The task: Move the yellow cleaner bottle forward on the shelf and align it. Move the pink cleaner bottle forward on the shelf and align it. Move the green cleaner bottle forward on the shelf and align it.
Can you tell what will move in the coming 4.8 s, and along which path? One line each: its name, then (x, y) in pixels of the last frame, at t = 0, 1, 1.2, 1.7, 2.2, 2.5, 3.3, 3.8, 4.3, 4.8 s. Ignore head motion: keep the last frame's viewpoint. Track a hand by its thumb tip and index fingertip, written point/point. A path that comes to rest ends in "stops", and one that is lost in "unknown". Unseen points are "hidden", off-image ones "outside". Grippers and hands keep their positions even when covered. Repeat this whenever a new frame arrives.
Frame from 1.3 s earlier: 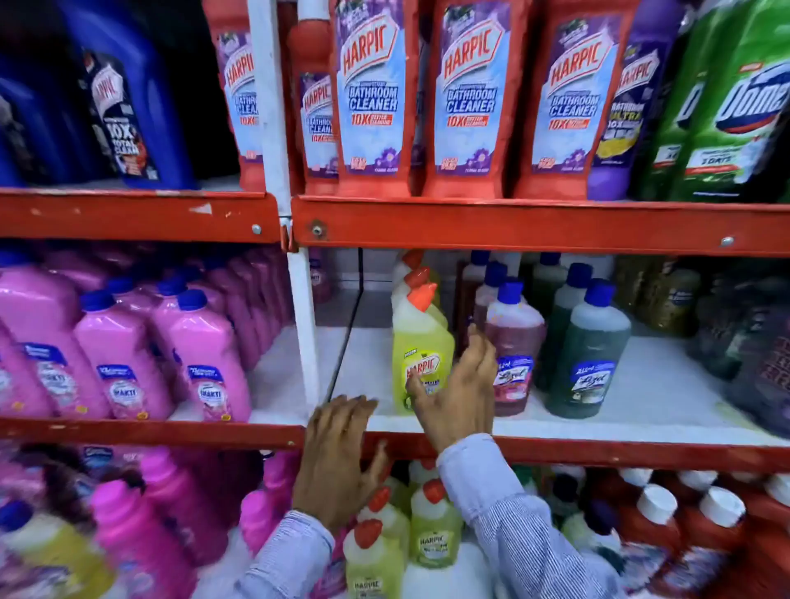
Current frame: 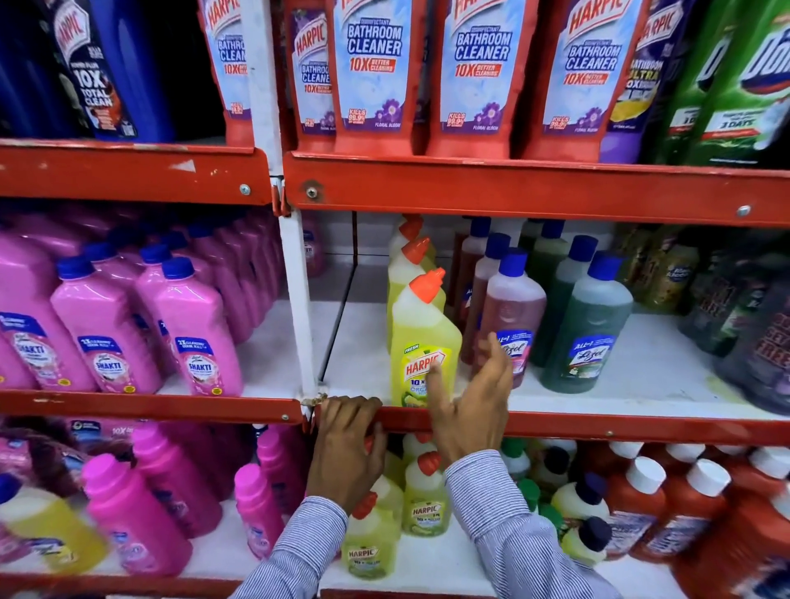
pink Lizol bottle with blue cap: (510, 319) (515, 335) stops
green Lizol bottle with blue cap: (589, 326) (589, 326) (589, 326) (591, 323) (601, 339) (605, 344) stops
left hand: (379, 425)/(380, 408) (382, 423)/(377, 412) (382, 423)/(376, 412) (382, 424)/(375, 413) (383, 425)/(374, 413) (383, 425)/(373, 412) (412, 401)/(400, 376) (408, 401)/(398, 377) (470, 420)/(470, 408) (496, 397)/(481, 377)
right hand: (432, 360)/(493, 337) (472, 382)/(542, 360) (473, 384)/(542, 359) (549, 364)/(615, 355) (555, 376)/(620, 368) (559, 383)/(625, 380) (445, 409)/(442, 368) (442, 409)/(439, 366) (526, 412)/(545, 379) (522, 409)/(535, 364)

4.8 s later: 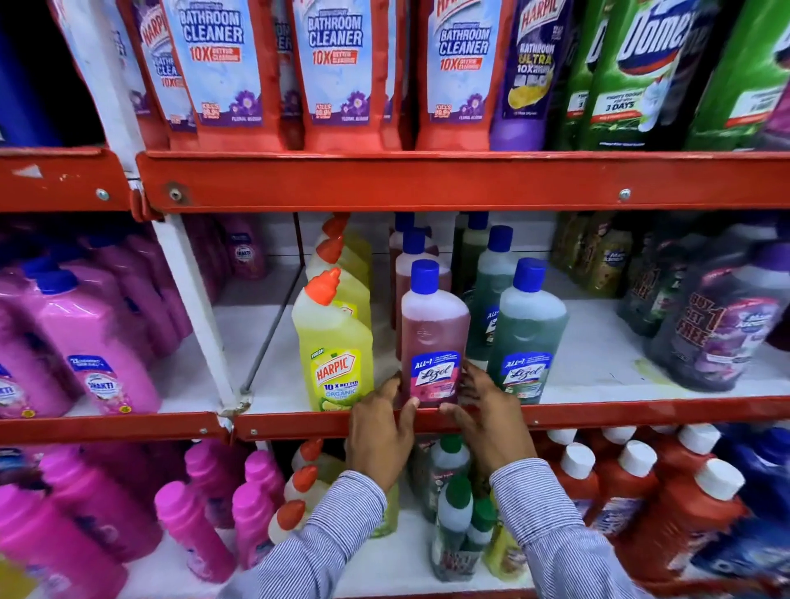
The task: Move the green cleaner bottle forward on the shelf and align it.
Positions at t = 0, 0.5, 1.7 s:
left hand: (415, 395)/(405, 375) (414, 404)/(402, 382) (497, 402)/(497, 382)
right hand: (444, 405)/(458, 358) (472, 407)/(479, 385) (536, 409)/(541, 363)

